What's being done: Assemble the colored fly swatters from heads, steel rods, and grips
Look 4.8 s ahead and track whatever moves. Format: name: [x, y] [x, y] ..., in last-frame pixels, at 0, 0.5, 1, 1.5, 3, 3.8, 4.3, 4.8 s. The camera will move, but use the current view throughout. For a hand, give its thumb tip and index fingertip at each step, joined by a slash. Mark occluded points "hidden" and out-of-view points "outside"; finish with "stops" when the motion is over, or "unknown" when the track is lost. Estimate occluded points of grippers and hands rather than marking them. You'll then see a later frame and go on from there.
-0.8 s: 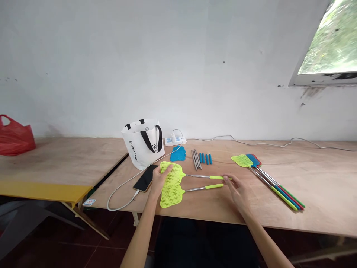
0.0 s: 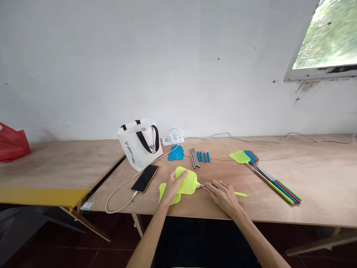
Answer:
lime green swatter head: [187, 181] [189, 181] [174, 177] [171, 180] [175, 178] stops
steel rod with lime green grip: [223, 191] [226, 190] [207, 180] [202, 184] [205, 178] stops
left hand: [189, 173]/[186, 174] [193, 175]/[190, 177] [176, 168]/[175, 171] [172, 175]/[172, 178] [167, 174]/[168, 175] stops
right hand: [207, 187]/[204, 185] [209, 187]/[205, 189] [210, 183]/[208, 180] [212, 184]/[211, 186] [227, 181]/[222, 176] [226, 180]/[221, 176] [226, 180]/[221, 176] [220, 181]/[217, 179]

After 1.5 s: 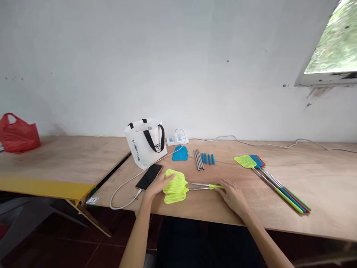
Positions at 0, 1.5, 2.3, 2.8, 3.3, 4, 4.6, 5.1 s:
lime green swatter head: [176, 180] [179, 178] [178, 178] [178, 177] [178, 177] [180, 166] [171, 162] [145, 159]
steel rod with lime green grip: [206, 185] [209, 180] [209, 180] [209, 180] [208, 180] [212, 175] [207, 183] [201, 177]
left hand: [176, 175]/[176, 178] [171, 174]/[172, 175] [172, 175]/[171, 175] [172, 175]/[172, 175] [172, 175]/[172, 175] [173, 167]/[169, 167] [195, 170]/[203, 175] [167, 162]/[170, 169]
right hand: [217, 187]/[215, 188] [232, 184]/[226, 179] [230, 183]/[226, 179] [230, 184]/[225, 179] [224, 184]/[221, 181] [227, 180]/[226, 181] [210, 188]/[207, 184] [222, 185]/[222, 191]

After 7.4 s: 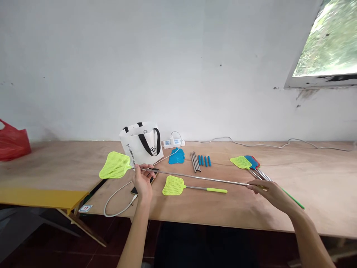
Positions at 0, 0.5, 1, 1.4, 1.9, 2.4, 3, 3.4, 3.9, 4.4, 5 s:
lime green swatter head: [115, 165] [173, 180] [176, 174] [156, 165] [134, 162] [144, 165] [142, 173] [140, 173] [164, 169] [156, 169] [175, 175]
steel rod with lime green grip: [201, 178] [216, 191] [211, 188] [202, 183] [208, 175] [203, 179] [196, 192] [193, 188] [201, 187] [197, 190] [205, 181]
left hand: [137, 162]/[146, 167] [200, 181]/[210, 183] [202, 181]/[210, 183] [179, 169]/[182, 178] [144, 161]/[150, 168] [165, 165]/[175, 168] [194, 178]/[206, 181] [199, 178]/[208, 179] [196, 178]/[207, 182] [197, 177]/[208, 183] [208, 189]/[210, 201]
right hand: [247, 186]/[248, 190] [215, 188]/[213, 193] [210, 189]/[205, 189] [215, 189]/[218, 197] [244, 183]/[245, 190] [227, 184]/[228, 192] [208, 192]/[204, 195] [206, 190]/[202, 190] [207, 190]/[202, 194] [205, 192]/[201, 195] [219, 184]/[212, 183]

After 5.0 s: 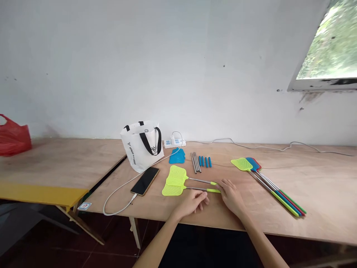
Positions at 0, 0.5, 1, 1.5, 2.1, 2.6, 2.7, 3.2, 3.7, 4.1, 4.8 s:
lime green fly swatter: [188, 188] [188, 188] [187, 186] [192, 180] [189, 175] [179, 175] [178, 172] [180, 174] [192, 188] [191, 183] [180, 176]
left hand: [208, 191]/[210, 202] [207, 190]/[213, 199] [210, 193]/[213, 202] [194, 177]/[200, 179] [180, 169]/[185, 177] [163, 166]/[169, 177] [151, 163]/[156, 174] [155, 163]/[166, 168] [198, 182]/[211, 188] [200, 181]/[210, 191] [140, 163]/[150, 171]
right hand: [219, 185]/[213, 184] [212, 190]/[209, 188] [214, 187]/[209, 187] [210, 189]/[205, 185] [218, 185]/[215, 185] [220, 186]/[219, 188] [230, 182]/[227, 184] [233, 184]/[232, 190] [207, 195]/[205, 199] [208, 194]/[206, 199] [239, 183]/[238, 187]

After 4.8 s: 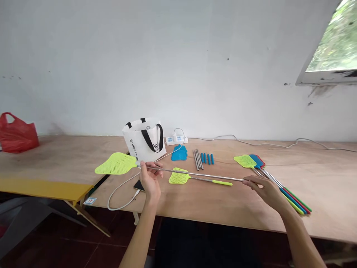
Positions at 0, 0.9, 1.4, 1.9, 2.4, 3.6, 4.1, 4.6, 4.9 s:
lime green fly swatter: [181, 173] [187, 176] [195, 177] [192, 184] [190, 184] [193, 177] stops
left hand: [142, 159]/[152, 168] [194, 175]/[207, 183] [215, 190]/[217, 201] [208, 187]/[208, 200] [205, 188]/[206, 193] [205, 189]/[206, 194] [205, 189]/[205, 195] [203, 188]/[204, 191] [203, 190]/[205, 192]
right hand: [241, 181]/[240, 184] [202, 194]/[198, 193] [217, 184]/[216, 187] [213, 189]/[209, 192] [210, 190]/[206, 191] [210, 191]/[202, 186] stops

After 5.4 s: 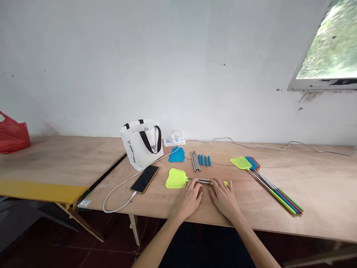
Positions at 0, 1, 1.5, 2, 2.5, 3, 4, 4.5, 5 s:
lime green swatter head: [177, 176] [215, 150] [233, 161] stops
steel rod with lime green grip: [208, 180] [240, 170] [258, 183] [262, 188] stops
lime green fly swatter: [190, 180] [230, 163] [248, 175] [250, 179] stops
left hand: [201, 193]/[204, 190] [208, 197]/[209, 203] [208, 196]/[209, 203] [203, 193]/[206, 191] stops
right hand: [211, 188]/[209, 182] [246, 176]/[243, 176] [260, 185]/[260, 188] [211, 192]/[206, 185] [206, 194]/[199, 186] [206, 194]/[198, 185] [209, 171]/[208, 164] [207, 166]/[205, 159] [210, 169]/[206, 167]

